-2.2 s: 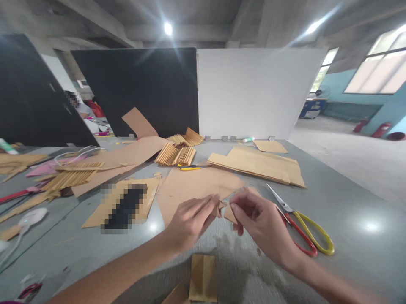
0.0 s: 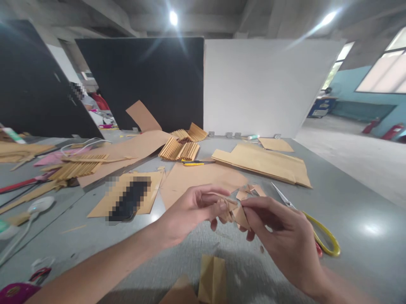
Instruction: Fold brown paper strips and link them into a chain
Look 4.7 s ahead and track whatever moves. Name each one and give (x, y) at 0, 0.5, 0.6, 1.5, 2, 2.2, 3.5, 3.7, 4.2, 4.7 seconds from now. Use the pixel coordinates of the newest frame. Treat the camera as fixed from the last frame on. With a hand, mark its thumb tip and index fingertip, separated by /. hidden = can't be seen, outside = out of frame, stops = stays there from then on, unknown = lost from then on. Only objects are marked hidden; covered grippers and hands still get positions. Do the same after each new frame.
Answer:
folded brown paper chain: (225, 211) (223, 206) (226, 208) (236, 226) (236, 227) (238, 222) (229, 218) stops
small brown paper strip: (236, 203) (238, 211) (237, 213) hidden hidden hidden hidden hidden hidden hidden
left hand: (233, 205)/(232, 197) (235, 211)/(232, 208) (236, 214)/(235, 209) (245, 237)/(239, 232) (250, 244)/(242, 222) (248, 235)/(240, 219) (241, 225)/(232, 221) (241, 228)/(232, 224) (242, 230)/(234, 227) (237, 226)/(231, 214)
right hand: (246, 211)/(242, 211) (244, 214)/(235, 216) (242, 215)/(233, 217) (254, 222)/(248, 224) (250, 221)/(249, 223) (263, 220)/(253, 217) (243, 218)/(233, 227) (245, 222)/(235, 223) (246, 224)/(238, 224) (242, 224)/(233, 231)

